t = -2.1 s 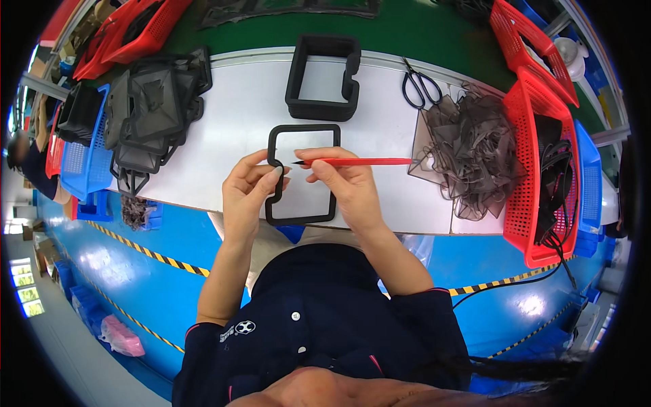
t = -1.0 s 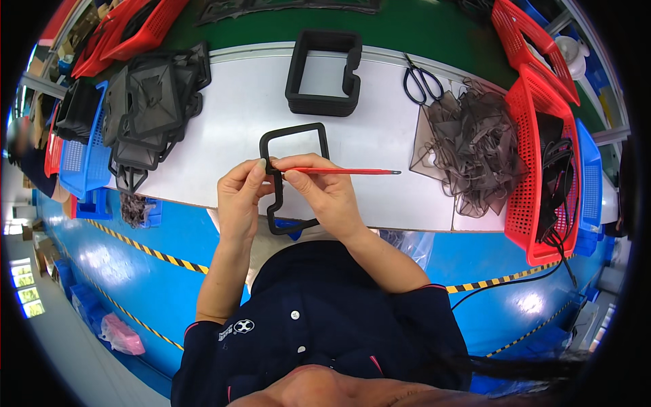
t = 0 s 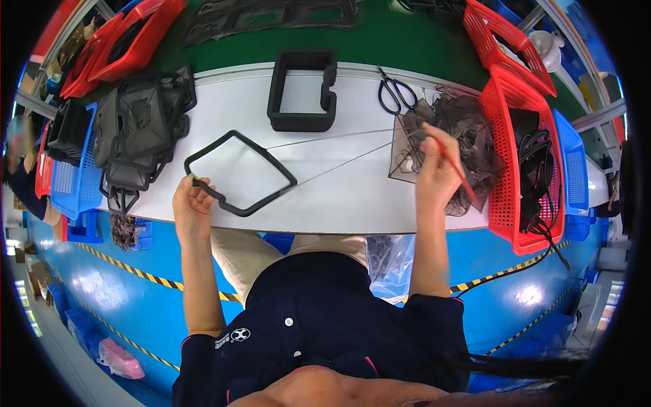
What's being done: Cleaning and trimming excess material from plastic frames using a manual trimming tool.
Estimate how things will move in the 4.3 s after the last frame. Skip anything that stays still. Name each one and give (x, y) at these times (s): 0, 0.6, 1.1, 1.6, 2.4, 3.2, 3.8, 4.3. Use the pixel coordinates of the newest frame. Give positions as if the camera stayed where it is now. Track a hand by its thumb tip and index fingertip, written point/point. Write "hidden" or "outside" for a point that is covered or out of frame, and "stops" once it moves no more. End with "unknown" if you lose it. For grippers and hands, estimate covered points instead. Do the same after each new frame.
black plastic frame: (240, 173) (258, 189) (252, 186) (300, 78) (299, 85) stops
black plastic frame: hidden hidden hidden hidden hidden (264, 187) (279, 200) (281, 200)
red trimming knife: (453, 166) (450, 166) (273, 187) (348, 65) (401, 92) (321, 160) (314, 164) (313, 170)
translucent gray plastic film: hidden hidden hidden hidden hidden (265, 195) (279, 214) (278, 216)
left hand: (187, 179)/(194, 178) (229, 153)/(224, 166) (224, 185)/(213, 199) (274, 68)/(256, 82) (157, 90)/(144, 89) (244, 181)/(240, 161) (263, 193)/(260, 177) (267, 194)/(258, 176)
right hand: (426, 139)/(425, 132) (414, 152)/(409, 141) (283, 199)/(301, 195) (331, 94)/(350, 97) (367, 98)/(361, 91) (275, 169)/(263, 164) (272, 178)/(264, 177) (271, 179)/(265, 175)

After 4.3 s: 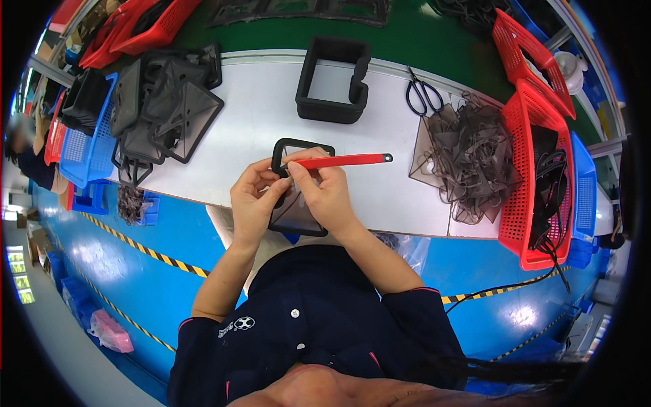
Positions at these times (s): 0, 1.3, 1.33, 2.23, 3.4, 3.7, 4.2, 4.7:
black plastic frame: (301, 187) (301, 178) (302, 179) (288, 169) (292, 185) (289, 169) (284, 173) (288, 193)
red trimming knife: (338, 161) (382, 139) (377, 141) (487, 171) (415, 161) (474, 158) (496, 177) (359, 135)
translucent gray plastic film: (296, 203) (353, 185) (353, 185) (446, 143) hidden hidden hidden hidden
left hand: (288, 179)/(281, 161) (311, 160)/(319, 137) (312, 159)/(319, 138) (262, 171)/(254, 161) (258, 177)/(271, 160) (256, 166)/(248, 142) (299, 143)/(307, 129) (291, 160)/(302, 144)
right hand: (294, 164)/(289, 161) (367, 153)/(366, 151) (361, 155)/(360, 154) (454, 146)/(455, 136) (375, 149)/(374, 139) (450, 147)/(447, 144) (472, 145)/(470, 139) (327, 161)/(322, 170)

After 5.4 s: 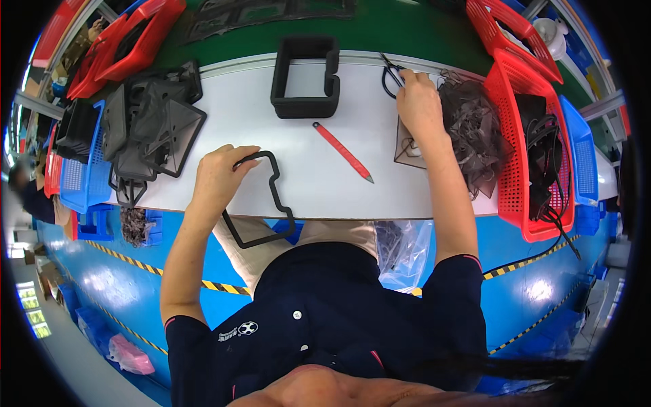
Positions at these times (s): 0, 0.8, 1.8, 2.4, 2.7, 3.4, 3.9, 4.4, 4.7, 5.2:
black plastic frame: (256, 199) (251, 211) (258, 230) (260, 225) (253, 186) (273, 180) (290, 178) (292, 181) stops
red trimming knife: (344, 153) (344, 153) (344, 153) (344, 153) (344, 153) (344, 153) (338, 147) (370, 127) (329, 136) (290, 132)
black scissors: (396, 76) (335, 141) (314, 164) (347, 129) (391, 86) (387, 97) stops
left hand: (253, 161)/(252, 148) (248, 183)/(241, 174) (252, 193)/(248, 186) (259, 191)/(253, 181) (248, 149)/(244, 135) (247, 165)/(248, 153) (253, 161)/(262, 160) (250, 160)/(261, 158) (255, 161)/(264, 162) (256, 162)/(266, 163)
right hand: (407, 89)/(405, 76) (352, 149)/(333, 127) (326, 182)/(304, 169) (349, 143)/(335, 120) (396, 89)/(391, 74) (361, 149)/(358, 130) (364, 159)/(363, 143) (369, 148)/(367, 143) (311, 162)/(306, 153) (276, 160)/(270, 157)

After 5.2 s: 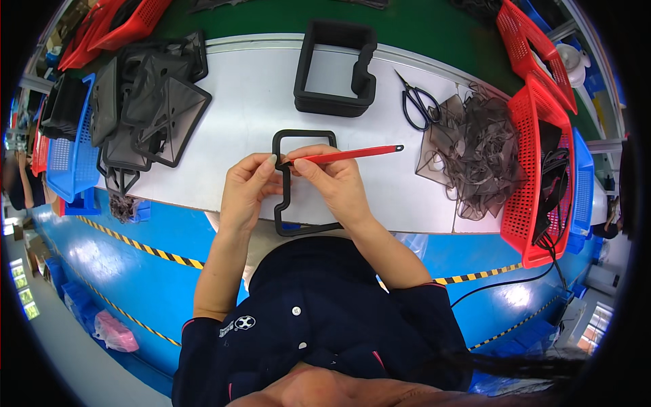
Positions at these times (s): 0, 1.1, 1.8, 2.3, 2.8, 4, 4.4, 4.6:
black plastic frame: (308, 182) (296, 169) (214, 191) (296, 189) (282, 166) (307, 176) (305, 176) (299, 176)
red trimming knife: (344, 155) (426, 185) (525, 192) (384, 179) (324, 184) (337, 167) stops
left hand: (270, 158)/(281, 158) (248, 162)/(252, 160) (203, 160)/(201, 162) (250, 172)/(237, 182) (253, 186)/(242, 189) (262, 215)/(280, 170) (262, 207)/(273, 176) (252, 197)/(265, 175)
right hand: (298, 162)/(289, 156) (394, 152)/(393, 144) (507, 166)/(507, 160) (380, 179)/(379, 174) (324, 190)/(337, 182) (330, 166)/(343, 166) (331, 167)/(345, 167) (331, 173)/(344, 172)

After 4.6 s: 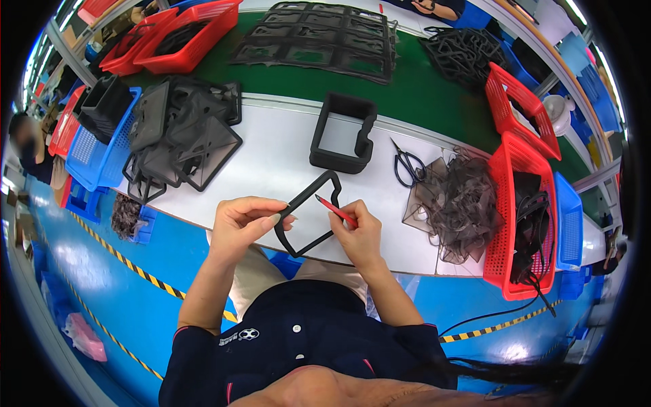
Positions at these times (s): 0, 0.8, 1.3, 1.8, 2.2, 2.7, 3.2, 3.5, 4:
black plastic frame: (307, 213) (321, 162) (346, 124) stops
red trimming knife: (337, 211) (362, 169) (367, 113) (383, 113) (355, 209) (368, 219) stops
left hand: (271, 218)/(283, 203) (290, 177)/(281, 185) (327, 127)/(305, 133) (316, 126)/(298, 130) (343, 114)/(331, 117) (368, 124)/(345, 133) (365, 133)/(344, 143) stops
right hand: (332, 215)/(343, 216) (349, 175)/(364, 177) (364, 129)/(375, 136) (372, 133)/(385, 138) (361, 215)/(370, 212) (375, 157)/(375, 155) (364, 155)/(364, 152) stops

